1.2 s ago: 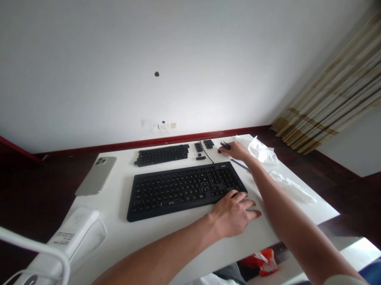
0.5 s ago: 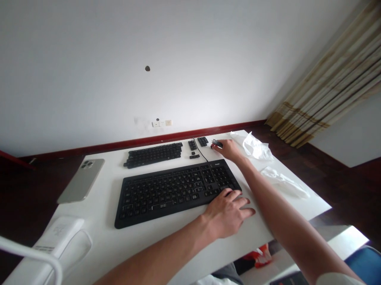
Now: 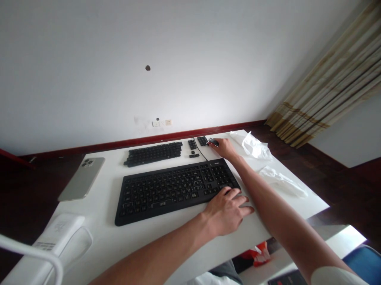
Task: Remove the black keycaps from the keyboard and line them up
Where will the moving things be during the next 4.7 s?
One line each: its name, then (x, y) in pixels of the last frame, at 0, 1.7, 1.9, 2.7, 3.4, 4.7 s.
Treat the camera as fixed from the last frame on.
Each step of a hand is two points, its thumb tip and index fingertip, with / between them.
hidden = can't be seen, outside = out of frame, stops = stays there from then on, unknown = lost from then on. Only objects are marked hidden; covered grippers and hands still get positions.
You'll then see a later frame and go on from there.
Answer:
black utility knife: (214, 142) (213, 143) (224, 133) (261, 168) (240, 170) (243, 174)
left hand: (245, 213)/(250, 211) (246, 213)/(251, 211) (250, 219)/(254, 216) (230, 195)/(225, 186) (230, 194)/(224, 186) (232, 187)/(227, 185)
right hand: (210, 144)/(211, 146) (209, 144)/(215, 149) (215, 134)/(217, 140) (257, 160)/(258, 172) (237, 162)/(242, 174) (242, 160)/(247, 172)

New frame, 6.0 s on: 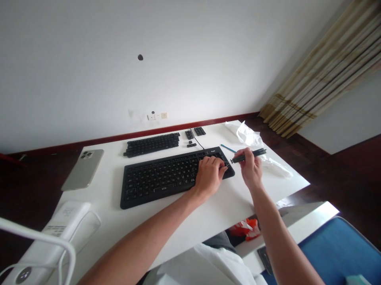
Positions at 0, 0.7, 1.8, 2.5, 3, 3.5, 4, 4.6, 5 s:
black utility knife: (249, 155) (256, 164) (244, 156) (244, 157) (237, 156) (242, 156) (244, 156) (242, 156) (241, 159)
right hand: (247, 148)/(240, 155) (234, 165)/(233, 164) (227, 165)/(228, 169) (228, 167)/(229, 171) stops

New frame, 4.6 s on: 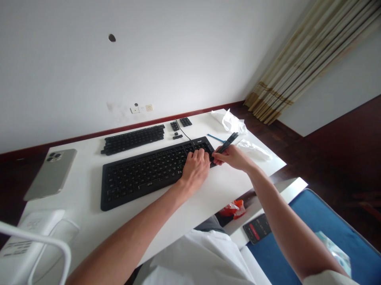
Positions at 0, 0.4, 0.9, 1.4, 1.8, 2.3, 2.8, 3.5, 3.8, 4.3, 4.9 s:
black utility knife: (227, 144) (226, 147) (226, 145) (231, 147) (232, 147) (241, 151) (230, 156) (225, 148) (225, 149) (226, 154) (227, 153)
left hand: (208, 160)/(206, 159) (210, 162)/(207, 159) (213, 162)/(210, 159) (212, 159)/(210, 159) (212, 158)/(210, 159) (210, 162)/(207, 157) (207, 162)/(208, 159) (198, 159)/(203, 155) (201, 162)/(204, 163) stops
right hand: (212, 156)/(215, 159) (213, 158)/(212, 159) (212, 154)/(215, 158) (213, 151)/(215, 159) (215, 150)/(219, 159) (222, 148)/(221, 153) (224, 155)/(215, 152) (216, 152)/(214, 148) (219, 150)/(221, 148) (220, 154)/(222, 152) (221, 153)/(223, 150)

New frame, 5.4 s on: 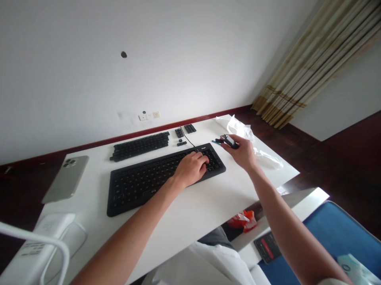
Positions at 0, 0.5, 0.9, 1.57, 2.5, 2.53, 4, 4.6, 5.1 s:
black utility knife: (230, 142) (196, 134) (195, 134) (198, 128) (197, 134) (197, 134) (245, 148) (233, 148) (232, 149)
black keycap: (218, 142) (194, 137) (193, 137) (191, 133) hidden hidden hidden hidden hidden
left hand: (203, 164)/(207, 163) (204, 164)/(207, 164) (204, 164)/(207, 164) (203, 164)/(207, 164) (204, 164)/(207, 164) (204, 164)/(207, 164) (217, 175)/(217, 165) stops
right hand: (221, 144)/(221, 138) (195, 138)/(193, 137) (194, 136)/(192, 136) (195, 130)/(194, 127) (193, 136)/(199, 140) (193, 136)/(199, 140) (241, 141)/(240, 149) (227, 142)/(230, 152) (224, 144)/(231, 155)

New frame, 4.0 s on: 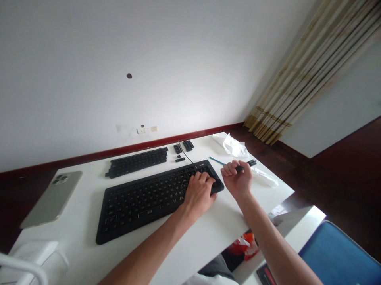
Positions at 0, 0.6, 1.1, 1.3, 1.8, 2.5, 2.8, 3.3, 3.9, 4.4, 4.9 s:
black utility knife: (242, 167) (230, 166) (230, 168) (233, 172) (225, 170) (237, 173) (234, 169) (231, 168) (233, 170) (240, 180) (236, 172)
right hand: (237, 161)/(237, 168) (225, 161)/(228, 171) (222, 162)/(229, 174) (225, 163)/(232, 176) (217, 164)/(219, 178) (222, 178)/(222, 180) (220, 173)/(220, 180) (219, 173)/(219, 182) (220, 175)/(219, 181) (223, 181)/(221, 185) (221, 178)/(223, 186)

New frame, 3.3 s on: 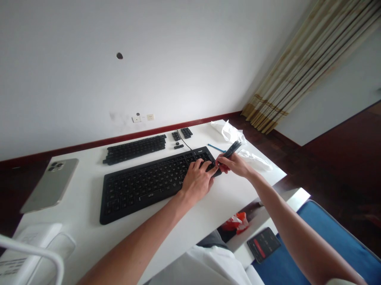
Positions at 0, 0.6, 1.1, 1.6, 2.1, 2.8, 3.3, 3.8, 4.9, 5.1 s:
black utility knife: (230, 153) (232, 155) (238, 164) (234, 157) (234, 157) (223, 151) (224, 151) (221, 151) (229, 155) (225, 153)
right hand: (217, 159)/(218, 166) (218, 160)/(217, 166) (222, 165)/(220, 170) (220, 163)/(221, 171) (219, 164)/(220, 170) (213, 161)/(218, 168) (217, 161)/(222, 172) (214, 162)/(221, 171) (217, 163)/(222, 170) (217, 162)/(224, 168)

